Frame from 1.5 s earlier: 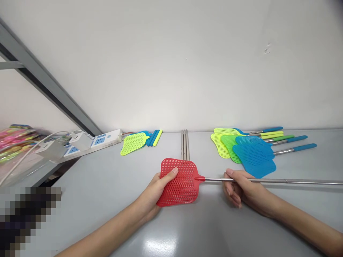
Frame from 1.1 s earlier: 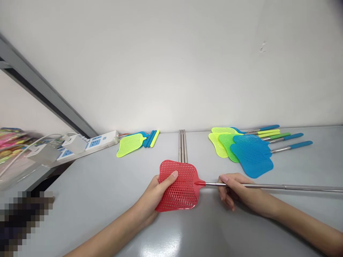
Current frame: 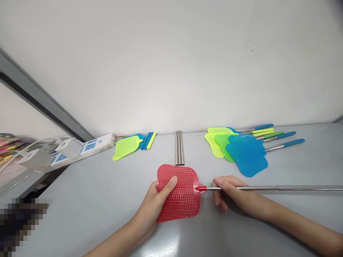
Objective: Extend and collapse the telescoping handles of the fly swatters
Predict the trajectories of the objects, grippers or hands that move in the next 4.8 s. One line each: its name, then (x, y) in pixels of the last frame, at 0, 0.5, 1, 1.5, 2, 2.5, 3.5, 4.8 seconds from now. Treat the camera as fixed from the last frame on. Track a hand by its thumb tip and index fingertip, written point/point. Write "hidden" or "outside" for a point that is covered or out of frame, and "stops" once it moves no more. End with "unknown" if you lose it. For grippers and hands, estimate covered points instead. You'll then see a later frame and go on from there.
red telescoping fly swatter: (265, 188) (267, 186) (268, 183) (263, 181) (264, 182) (259, 178) (227, 166) (228, 167)
left hand: (176, 180)/(185, 181) (177, 180)/(185, 183) (178, 186)/(185, 187) (178, 185)/(183, 187) (176, 180)/(185, 181) (173, 174)/(183, 175) (153, 158)/(162, 160) (153, 156)/(155, 149)
right hand: (215, 178)/(218, 205) (216, 176)/(219, 206) (214, 177)/(218, 207) (210, 186)/(219, 204) (210, 187)/(219, 203) (211, 181)/(223, 193) (238, 152)/(246, 168) (240, 155)/(239, 176)

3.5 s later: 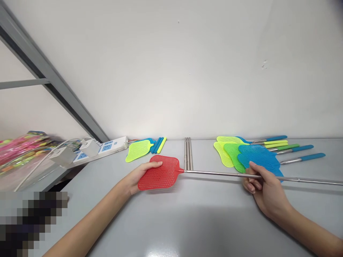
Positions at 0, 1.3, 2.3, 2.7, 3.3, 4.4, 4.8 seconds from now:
red telescoping fly swatter: (238, 175) (239, 176) (239, 183) (240, 183) (238, 195) (244, 193) (246, 195)
left hand: (165, 162)/(173, 164) (165, 159)/(167, 153) (191, 205)/(198, 186) (185, 195)/(193, 192) (175, 198)/(176, 207) (185, 200)/(188, 209) (193, 198)/(189, 207)
right hand: (250, 161)/(258, 178) (251, 165)/(251, 186) (242, 166)/(244, 187) (242, 168)/(242, 188) (235, 181)/(236, 214) (225, 183)/(234, 214) (220, 194)/(229, 213)

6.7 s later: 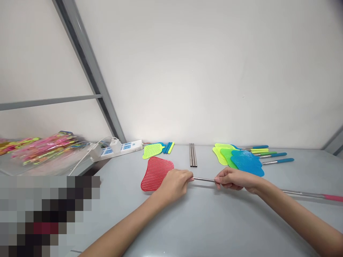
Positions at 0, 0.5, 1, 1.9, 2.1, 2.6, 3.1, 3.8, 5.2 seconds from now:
red telescoping fly swatter: (224, 183) (229, 189) (226, 185) (230, 191) (230, 189) (227, 188) (229, 191) (225, 187) (225, 188)
left hand: (191, 177)/(187, 184) (193, 183)/(191, 190) (190, 181)/(187, 189) (192, 185)/(188, 192) (194, 185)/(191, 192) (195, 186)/(190, 192) (199, 188)/(193, 193) (195, 185)/(188, 189) (195, 186)/(188, 192)
right hand: (215, 180)/(221, 190) (214, 185)/(224, 194) (231, 186)/(237, 192) (231, 187)/(242, 198) (232, 190)/(237, 193) (226, 187)/(237, 196) (227, 191)/(231, 195) (228, 188)/(239, 190) (228, 190)/(233, 193)

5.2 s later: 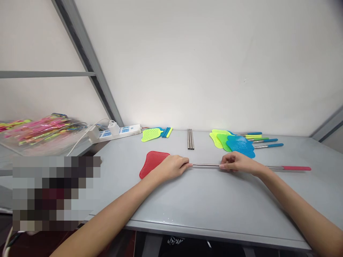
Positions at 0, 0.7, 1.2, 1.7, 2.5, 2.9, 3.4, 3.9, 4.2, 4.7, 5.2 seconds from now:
red telescoping fly swatter: (219, 166) (222, 171) (220, 169) (223, 173) (220, 166) (220, 172) (218, 168) (221, 172) (225, 165) (222, 169) (219, 166)
left hand: (191, 165)/(184, 170) (193, 169)/(188, 174) (195, 169)/(187, 177) (193, 171)/(188, 178) (192, 166)/(185, 172) (193, 169)/(186, 173) (194, 168)/(187, 173) (197, 171)/(189, 174) (192, 165)/(183, 170) (190, 170)/(181, 174) (190, 167)/(182, 172)
right hand: (221, 167)/(225, 170) (218, 169)/(225, 179) (218, 174)/(223, 173) (216, 173)/(226, 181) (223, 166)/(229, 172) (218, 170)/(228, 180) (216, 167)/(223, 174) (216, 172)/(220, 179) (221, 166)/(227, 172) (217, 166)/(225, 176) (219, 168)/(224, 172)

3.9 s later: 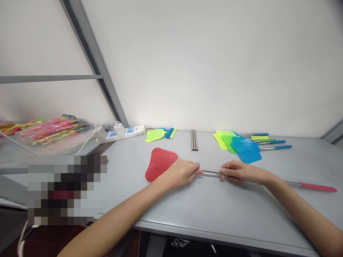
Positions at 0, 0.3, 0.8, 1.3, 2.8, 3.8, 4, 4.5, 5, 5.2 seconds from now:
red telescoping fly swatter: (226, 173) (230, 167) (227, 170) (224, 168) (225, 171) (228, 172) (235, 177) (233, 171) (231, 169) (232, 173)
left hand: (202, 172)/(194, 175) (196, 166)/(187, 171) (194, 171)/(185, 175) (194, 168)/(186, 173) (196, 177)/(193, 170) (199, 174)/(194, 174) (202, 177)/(197, 177) (202, 173)/(197, 174) (201, 175)/(199, 171) (200, 175)/(200, 170)
right hand: (221, 174)/(225, 181) (226, 168)/(232, 173) (221, 168)/(230, 178) (223, 169)/(229, 174) (225, 170)/(233, 177) (220, 170)/(230, 178) (223, 175)/(233, 184) (233, 173)/(240, 176) (228, 167)/(238, 174) (225, 171)/(236, 178)

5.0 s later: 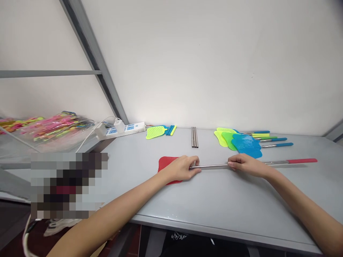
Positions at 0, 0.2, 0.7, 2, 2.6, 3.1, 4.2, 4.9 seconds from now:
red telescoping fly swatter: (230, 165) (232, 169) (231, 168) (232, 170) (231, 172) (231, 172) (230, 161) (233, 167)
left hand: (201, 171)/(198, 168) (200, 171)/(199, 166) (201, 171)/(199, 170) (205, 171)/(199, 172) (200, 160)/(199, 172) (200, 157)/(200, 172) (182, 143)/(183, 148) (183, 145)/(183, 151)
right hand: (228, 164)/(238, 171) (225, 167)/(236, 174) (224, 167)/(229, 174) (225, 172)/(228, 174) (222, 171)/(231, 179) (224, 174)/(225, 179) (227, 161)/(230, 167) (227, 166)/(231, 174)

